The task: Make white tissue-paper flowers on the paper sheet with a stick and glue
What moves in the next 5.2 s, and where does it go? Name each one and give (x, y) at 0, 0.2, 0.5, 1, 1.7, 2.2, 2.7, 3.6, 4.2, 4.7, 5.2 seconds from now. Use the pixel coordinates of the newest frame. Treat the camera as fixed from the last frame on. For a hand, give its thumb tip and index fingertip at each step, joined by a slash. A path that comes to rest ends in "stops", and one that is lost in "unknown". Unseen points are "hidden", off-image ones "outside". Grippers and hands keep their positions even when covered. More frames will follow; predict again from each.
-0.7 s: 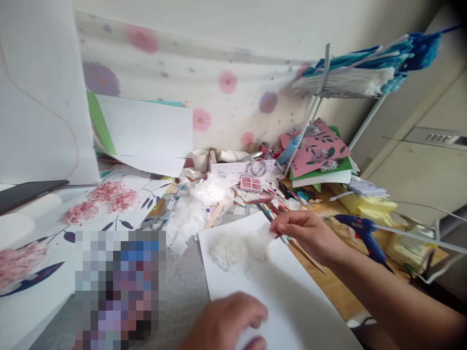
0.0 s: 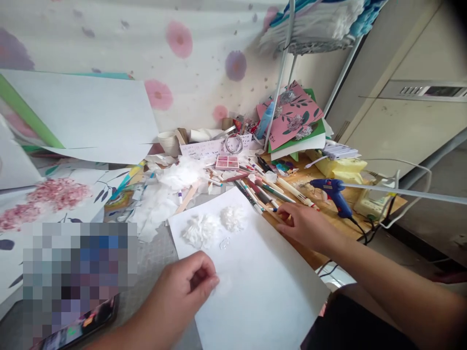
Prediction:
pointed wooden craft stick: (276, 216) (272, 214) (289, 235) (248, 297) (243, 295) (254, 271) (245, 291) (212, 190) (235, 194) (239, 237) (271, 270)
small white tissue piece: (223, 285) (221, 278) (226, 262) (226, 256) (225, 248) (226, 250) (224, 246) hidden hidden hidden hidden
small white tissue piece: hidden hidden hidden hidden hidden hidden hidden (206, 191) (216, 209) (217, 248) (224, 251)
left hand: (216, 279)/(211, 288) (210, 273)/(213, 281) (212, 262)/(219, 268) (217, 257)/(222, 262) (212, 270)/(222, 271) (212, 274)/(220, 274) (211, 277)/(222, 270) (221, 294)/(225, 264) (205, 271)/(213, 264) (213, 248)/(216, 243) (211, 247)/(216, 253)
right hand: (282, 225)/(282, 222) (288, 221)/(283, 220) (272, 241)/(272, 245) (243, 291)/(230, 286) (240, 287)/(229, 280) (251, 266)/(236, 262) (243, 289)/(229, 281) (204, 194)/(205, 188) (215, 205)/(222, 203) (221, 249)/(226, 244) (253, 268)/(235, 252)

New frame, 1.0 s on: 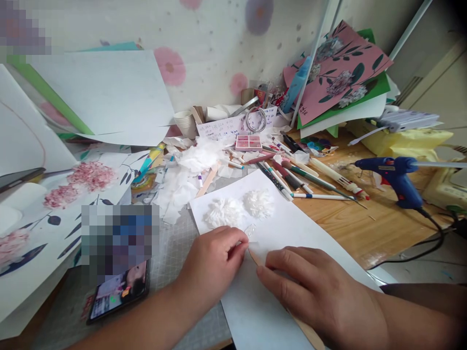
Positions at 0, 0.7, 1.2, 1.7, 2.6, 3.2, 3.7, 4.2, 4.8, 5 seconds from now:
pointed wooden craft stick: (285, 297) (276, 290) (290, 267) (280, 289) (232, 172) (261, 175) (268, 225) (325, 276) (274, 279) (273, 279)
small white tissue piece: (251, 243) (249, 235) (251, 237) (248, 233) hidden hidden hidden hidden hidden hidden
small white tissue piece: hidden hidden hidden hidden (225, 173) (238, 192) (242, 235) (249, 238) stops
left hand: (242, 244)/(247, 249) (237, 257)/(247, 258) (237, 261)/(246, 260) (236, 264)/(248, 258) (248, 281)/(250, 251) (230, 259)/(238, 251) (238, 236)/(240, 229) (234, 232)/(240, 239) stops
right hand: (279, 290)/(260, 279) (272, 281)/(257, 271) (285, 259)/(266, 254) (278, 287)/(258, 273) (223, 176)/(224, 170) (238, 188)/(246, 185) (247, 237)/(253, 233) (295, 268)/(267, 244) (270, 269)/(255, 267) (267, 270)/(255, 268)

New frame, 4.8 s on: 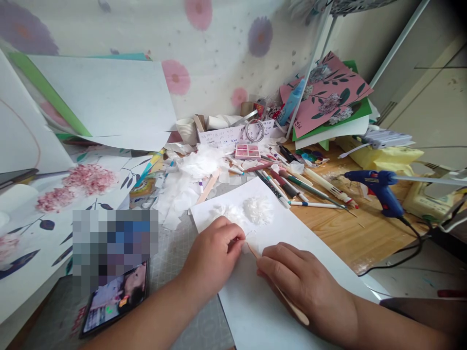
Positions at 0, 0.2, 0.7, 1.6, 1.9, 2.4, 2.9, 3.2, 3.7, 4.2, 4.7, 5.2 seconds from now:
pointed wooden craft stick: (277, 284) (276, 284) (274, 287) (282, 288) (282, 295) (293, 288) (267, 265) (246, 188) (255, 202) (265, 217) (282, 203) (287, 276)
small white tissue piece: hidden hidden hidden hidden hidden hidden hidden hidden (194, 187) (234, 226) (240, 230) (246, 246)
left hand: (237, 241)/(244, 247) (237, 242)/(244, 248) (237, 245)/(243, 249) (233, 254)/(242, 246) (236, 256)/(247, 253) (238, 265)/(248, 262) (237, 274)/(243, 273) (239, 276)/(237, 289) (235, 271)/(233, 280) (228, 231)/(228, 215) (230, 229)/(231, 233) (234, 235)/(239, 241)
right hand: (273, 274)/(258, 273) (270, 275)/(258, 274) (272, 280)/(260, 279) (273, 281)/(263, 279) (271, 281)/(263, 281) (277, 278)/(267, 272) (284, 268)/(267, 263) (234, 189)/(223, 188) (201, 189)/(199, 189) (245, 230)/(250, 225) (265, 212)/(258, 208) (275, 280)/(258, 280)

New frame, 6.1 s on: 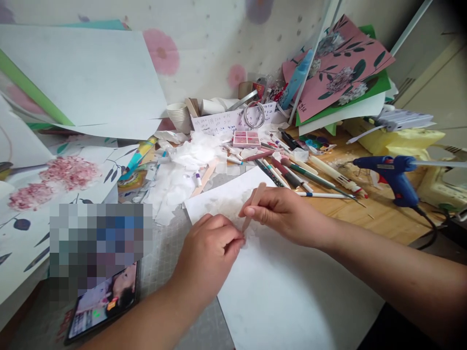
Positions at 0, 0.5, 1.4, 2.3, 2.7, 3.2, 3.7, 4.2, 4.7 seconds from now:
pointed wooden craft stick: (252, 208) (250, 213) (266, 210) (280, 209) (291, 219) (271, 189) (264, 206) (257, 222) (258, 226)
left hand: (237, 239)/(242, 246) (237, 241)/(243, 245) (234, 244)/(244, 248) (232, 250)/(245, 246) (229, 258)/(242, 251) (231, 257)/(241, 255) (231, 263)/(235, 262) (230, 253)/(238, 258) (240, 240)/(244, 236)
right hand: (244, 212)/(247, 224) (242, 219)/(252, 233) (255, 213)/(255, 228) (268, 213)/(264, 224) (281, 212)/(279, 228) (264, 197)/(273, 216) unknown

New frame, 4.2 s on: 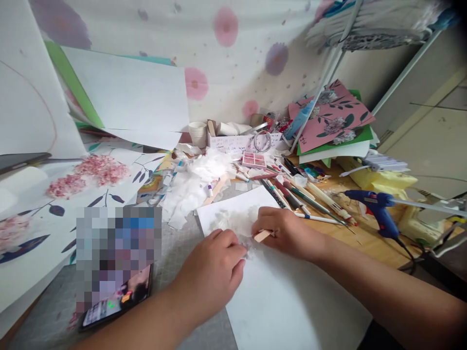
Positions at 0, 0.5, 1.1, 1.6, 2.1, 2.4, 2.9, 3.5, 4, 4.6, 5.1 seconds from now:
pointed wooden craft stick: (263, 234) (264, 238) (280, 204) (261, 215) (274, 204) (267, 215) (268, 219) (243, 180) (241, 181) (239, 182) hidden
small white tissue piece: (250, 243) (257, 242) (259, 239) (259, 244) (260, 241) (259, 244) (261, 245) (253, 250) stops
left hand: (238, 259)/(244, 265) (247, 248)/(250, 246) (244, 243)/(249, 248) (243, 243)/(246, 249) (243, 243)/(244, 250) (244, 244)/(244, 251) (247, 251)/(253, 250) (240, 255)/(245, 263) (238, 249)/(245, 255) (232, 238)/(241, 243) (231, 240)/(241, 245)
right hand: (261, 235)/(255, 241) (269, 236)/(262, 243) (266, 203)/(269, 215) (252, 220)/(257, 231) (261, 210)/(268, 222) (258, 219)/(263, 230) (258, 222)/(261, 231) (245, 186)/(246, 185) (246, 189)/(247, 184) (244, 191)/(243, 185) (237, 192)/(237, 185)

